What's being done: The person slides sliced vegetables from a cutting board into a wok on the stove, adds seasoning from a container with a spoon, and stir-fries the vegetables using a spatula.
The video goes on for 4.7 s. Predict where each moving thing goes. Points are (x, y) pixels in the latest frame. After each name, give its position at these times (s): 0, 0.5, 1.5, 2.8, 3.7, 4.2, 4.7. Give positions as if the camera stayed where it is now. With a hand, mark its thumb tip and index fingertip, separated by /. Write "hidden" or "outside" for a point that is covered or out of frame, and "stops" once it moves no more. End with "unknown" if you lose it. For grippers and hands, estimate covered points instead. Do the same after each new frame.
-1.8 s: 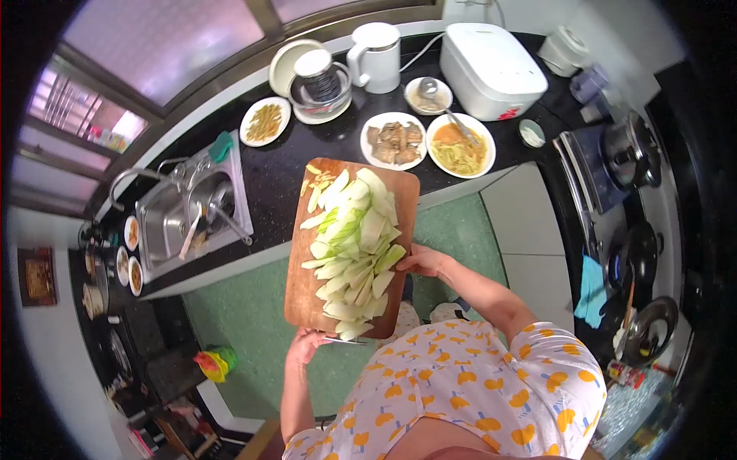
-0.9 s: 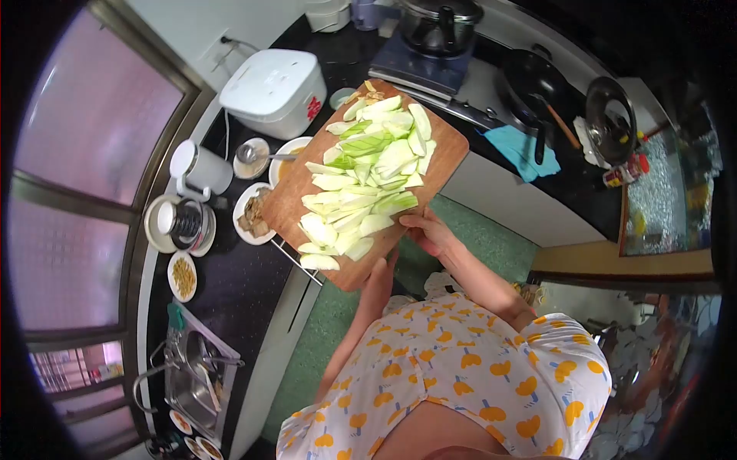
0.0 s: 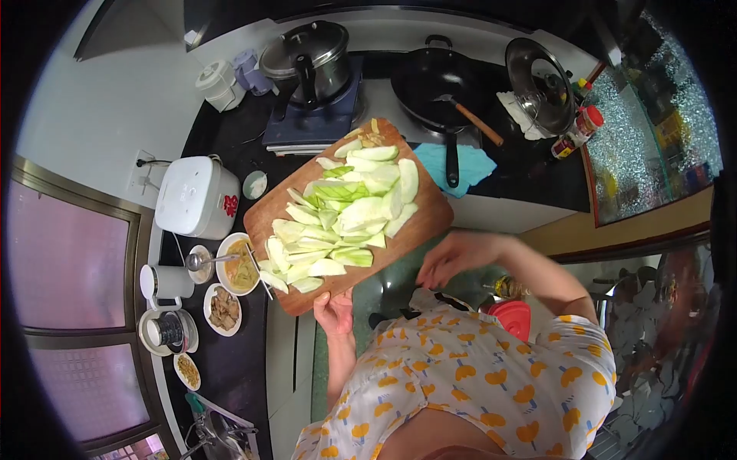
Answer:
wooden cutting board: (348, 216) (387, 203) (411, 157) (405, 178) (394, 206) (396, 210) (402, 209)
pile of sliced green gourd: (343, 216) (384, 199) (410, 153) (404, 176) (391, 205) (393, 208) (400, 208)
small bunch of ginger slices: (370, 133) (425, 128) (448, 91) (456, 109) (453, 96) stops
left hand: (328, 294)/(320, 268) (364, 274)/(353, 250) (389, 214)/(379, 197) (379, 242)/(369, 222) (362, 277)/(353, 252) (361, 281)/(353, 255) (367, 278)/(361, 253)
right hand: (437, 280)/(426, 283) (433, 134)/(416, 116) (450, 93)/(443, 89) (488, 118)/(486, 113) (501, 129)/(494, 117) (493, 135)/(485, 129) (488, 125)/(483, 116)

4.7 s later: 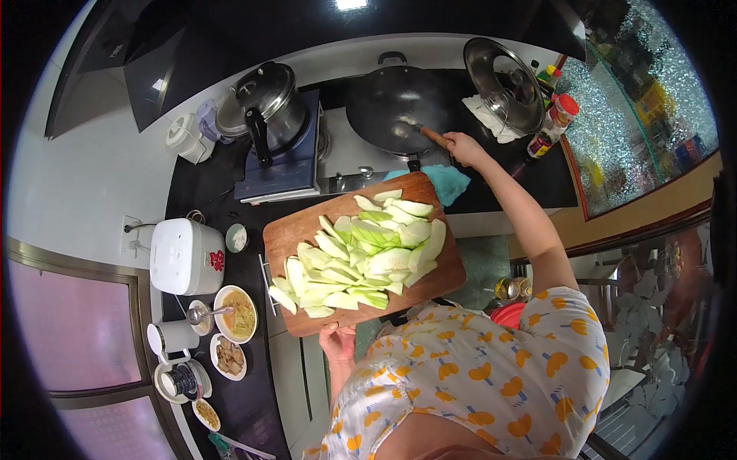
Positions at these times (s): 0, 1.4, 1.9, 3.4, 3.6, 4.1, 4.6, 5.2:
wooden cutting board: (364, 253) (372, 247) (374, 246) (374, 203) (378, 187) (394, 164) (394, 166) (404, 154)
pile of sliced green gourd: (362, 252) (369, 247) (370, 246) (373, 204) (380, 189) (384, 163) (378, 172) (391, 145)
metal spatula with wooden handle: (433, 135) (431, 127) (431, 128) (452, 108) stops
left hand: (335, 326)/(331, 301) (343, 319)/(337, 294) (345, 317)/(339, 292) (349, 265)/(349, 242) (355, 244)/(357, 224) (368, 209)/(369, 194) (367, 218)/(370, 203) (377, 201)/(384, 188)
right hand: (448, 143)/(442, 134) (448, 141)/(443, 132) (444, 139)/(441, 131) (431, 234)/(451, 177) (425, 203)/(449, 154) (421, 138)/(440, 103) (402, 99)/(413, 82) (344, 168)/(328, 153)

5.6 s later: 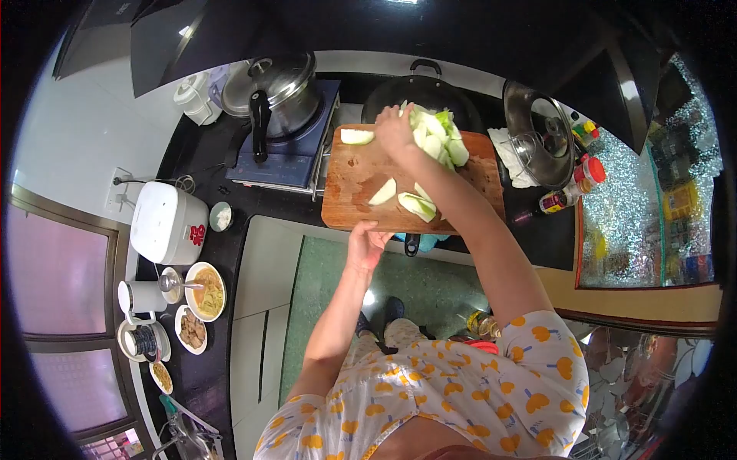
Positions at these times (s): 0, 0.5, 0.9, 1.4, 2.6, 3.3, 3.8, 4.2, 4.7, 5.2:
wooden cutting board: (412, 179) (419, 172) (396, 175) (395, 168) (236, 283) (191, 451) (184, 435) (187, 412) (197, 399) (196, 384)
pile of sliced green gourd: (432, 140) (436, 136) (419, 136) (426, 125) (420, 128) stops
metal spatula with wooden handle: (478, 180) (478, 180) (478, 180) (478, 180) hidden hidden hidden (365, 284) (433, 208) (467, 157)
left hand: (374, 222)/(382, 205) (374, 221)/(380, 203) (360, 220)/(365, 203) (352, 222)/(356, 204) (298, 291)/(305, 268) (243, 434)/(237, 422) (227, 426)/(223, 418) (225, 418)/(222, 409) (228, 409)/(232, 403) (330, 277)/(338, 273)
right hand: (383, 126)/(384, 115) (346, 145)/(334, 133) (361, 185)/(350, 173) (396, 149)/(370, 143) (425, 105)/(428, 91) (370, 169)/(371, 169) (305, 227)/(324, 223) (369, 240)/(381, 243) (467, 225)/(479, 223) (478, 160)/(482, 168)

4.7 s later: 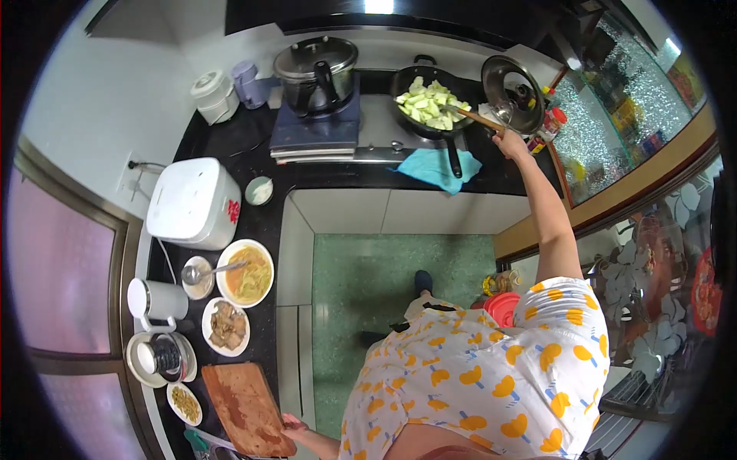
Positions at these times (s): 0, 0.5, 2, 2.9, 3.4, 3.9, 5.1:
wooden cutting board: (246, 409) (266, 361) stops
metal spatula with wooden handle: (478, 118) (470, 112) (458, 96) (465, 86) (427, 69) (458, 91) (458, 89)
left hand: (277, 425)/(280, 418) (389, 218)/(393, 218) (444, 150)/(450, 159) stops
right hand: (495, 138)/(500, 139) (479, 114)/(483, 121) (467, 95)/(468, 97) (468, 86)/(488, 88) (426, 71)/(429, 66) (465, 84)/(464, 82) (471, 76)/(471, 78)

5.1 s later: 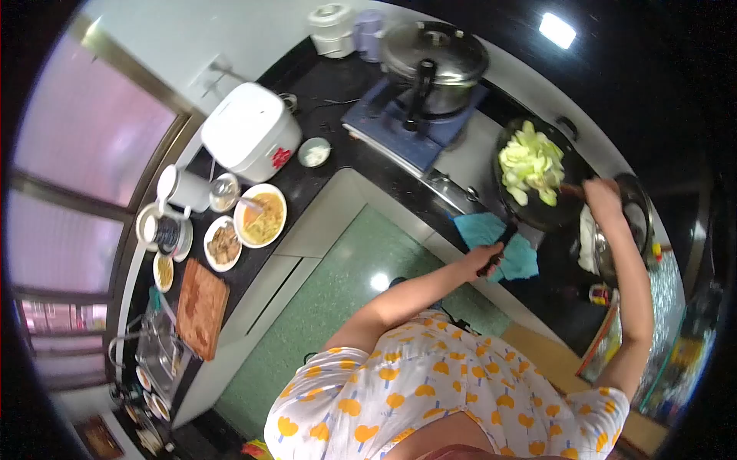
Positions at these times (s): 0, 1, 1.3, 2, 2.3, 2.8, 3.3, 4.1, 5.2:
pile of sliced green gourd: (531, 163) (546, 168) (542, 183) (541, 173) (546, 170) (548, 166) (544, 164) (539, 160) (553, 194)
metal spatula with wooden handle: (570, 190) (540, 188) (550, 147) (569, 199) (567, 213) (574, 176) (565, 195) (557, 184) (585, 189)
right hand: (592, 191)/(591, 192) (545, 192)/(568, 202) (549, 144)/(559, 148) (581, 208)/(582, 202) (590, 217)/(581, 210) (585, 178)/(589, 179) (576, 206)/(576, 206) (566, 192)/(571, 197) (601, 194)/(602, 200)

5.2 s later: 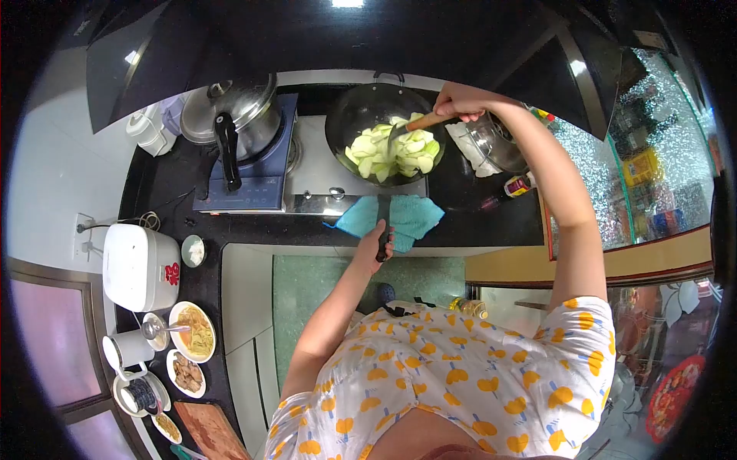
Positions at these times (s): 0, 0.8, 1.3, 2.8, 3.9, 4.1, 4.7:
pile of sliced green gourd: (393, 149) (382, 134) (372, 129) (371, 129) (394, 147) (382, 148) (388, 130)
metal spatula with wooden handle: (420, 123) (443, 140) (410, 119) (411, 130) (406, 135) (400, 165) (445, 150)
right hand: (439, 115)/(445, 119) (447, 139)/(453, 119) (432, 119)/(434, 119) (429, 130)/(436, 129) (412, 131)/(420, 122) (409, 163)/(407, 147) (455, 134)/(452, 127)

